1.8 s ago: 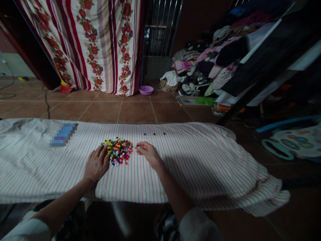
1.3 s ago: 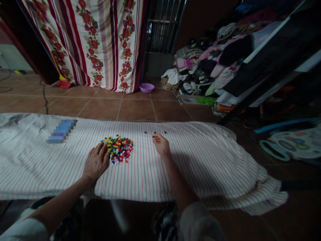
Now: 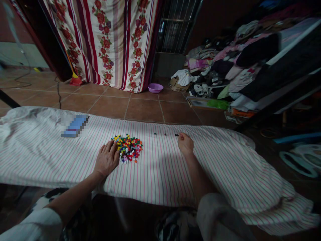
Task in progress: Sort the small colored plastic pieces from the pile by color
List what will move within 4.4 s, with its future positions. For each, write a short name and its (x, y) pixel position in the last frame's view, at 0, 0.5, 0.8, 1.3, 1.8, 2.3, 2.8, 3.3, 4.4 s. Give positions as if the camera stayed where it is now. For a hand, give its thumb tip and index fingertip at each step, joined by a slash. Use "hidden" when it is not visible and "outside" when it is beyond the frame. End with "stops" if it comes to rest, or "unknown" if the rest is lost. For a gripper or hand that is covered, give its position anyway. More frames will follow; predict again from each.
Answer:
small dark brown plastic piece: hidden hidden hidden hidden hidden hidden hidden (136, 151) (167, 138)
right hand: (181, 137)/(178, 134) (150, 145)/(146, 142) (139, 154)/(135, 152) (139, 152)/(135, 151) (136, 154)/(133, 153) (137, 155)/(134, 154) (136, 155)/(134, 156) (138, 153)/(135, 150) (168, 140)/(166, 138)

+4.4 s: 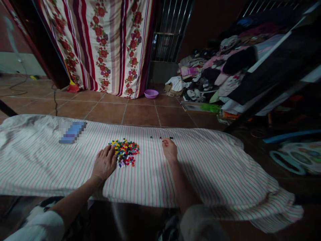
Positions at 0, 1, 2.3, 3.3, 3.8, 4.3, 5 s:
right hand: (163, 143)/(162, 141) (165, 141)/(163, 138) (131, 150)/(127, 147) (131, 150)/(126, 148) (126, 152)/(120, 150) (115, 146)/(114, 146) (115, 145)/(115, 147)

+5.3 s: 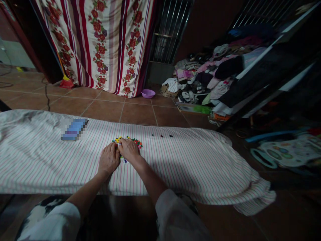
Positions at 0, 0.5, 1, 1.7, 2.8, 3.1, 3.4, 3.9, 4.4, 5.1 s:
small light blue plastic piece: hidden (146, 144) (171, 143) (184, 140) (180, 137) stops
left hand: (118, 151)/(118, 146) (118, 153)/(120, 150) (119, 152)/(119, 147) (118, 156)/(119, 152) (118, 154)/(119, 150) (118, 155)/(119, 152) (118, 155)/(120, 152) (117, 152)/(119, 150) (114, 149)/(116, 149) (113, 149)/(116, 147)
right hand: (121, 144)/(120, 144) (147, 147)/(145, 145) (172, 146)/(169, 144) (185, 142)/(182, 140) (182, 139)/(180, 137) (182, 139)/(180, 137) (183, 137)/(181, 136) (142, 135)/(138, 136) (116, 139)/(114, 140) (114, 142)/(113, 142)

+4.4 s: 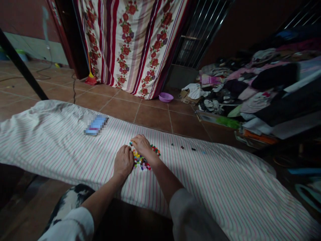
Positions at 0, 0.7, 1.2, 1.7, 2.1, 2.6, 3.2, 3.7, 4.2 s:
small gray-green plastic piece: hidden hidden (134, 147) (136, 150) (143, 153) (146, 155) (156, 159) (177, 159) (176, 151)
right hand: (133, 143)/(131, 142) (131, 145)/(130, 145) (136, 148)/(134, 148) (139, 150)/(137, 149) (146, 157)/(142, 154) (148, 157)/(145, 154) (159, 162)/(155, 158) (178, 161)/(176, 158) (177, 154)/(174, 152)

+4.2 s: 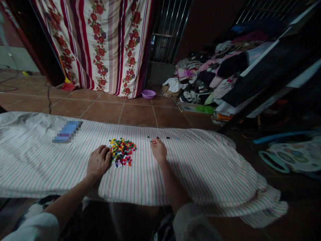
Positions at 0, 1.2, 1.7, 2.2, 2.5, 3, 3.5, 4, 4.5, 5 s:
small salmon orange plastic piece: hidden hidden (130, 151) (143, 148) (149, 149) stops
right hand: (152, 144)/(150, 143) (134, 151)/(130, 150) (132, 152)/(129, 152) (144, 151)/(142, 150) (151, 152)/(149, 150) (151, 151)/(147, 149) (151, 150)/(147, 149) (141, 151)/(137, 150) (137, 150)/(133, 148) (135, 151)/(132, 149)

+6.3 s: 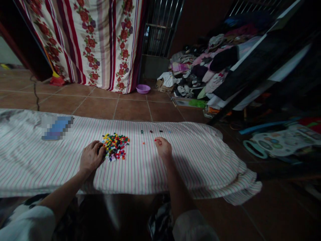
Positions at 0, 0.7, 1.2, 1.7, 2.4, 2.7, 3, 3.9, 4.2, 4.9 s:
small red plastic piece: hidden hidden hidden hidden hidden (124, 145) (127, 146) (163, 139) (171, 141) (165, 143)
left hand: (103, 151)/(105, 149) (103, 152)/(104, 149) (103, 151)/(104, 149) (103, 149)/(105, 148) (102, 155)/(104, 149) (105, 162)/(101, 146) (108, 163)/(104, 147) (106, 162)/(104, 149) stops
right hand: (157, 142)/(154, 141) (158, 145)/(155, 143) (157, 144)/(156, 142) (135, 147)/(131, 145) (125, 147)/(122, 147) (126, 146)/(124, 147) (129, 149)/(127, 148) (165, 141)/(162, 138) (173, 143)/(170, 140) (167, 146)/(163, 142)

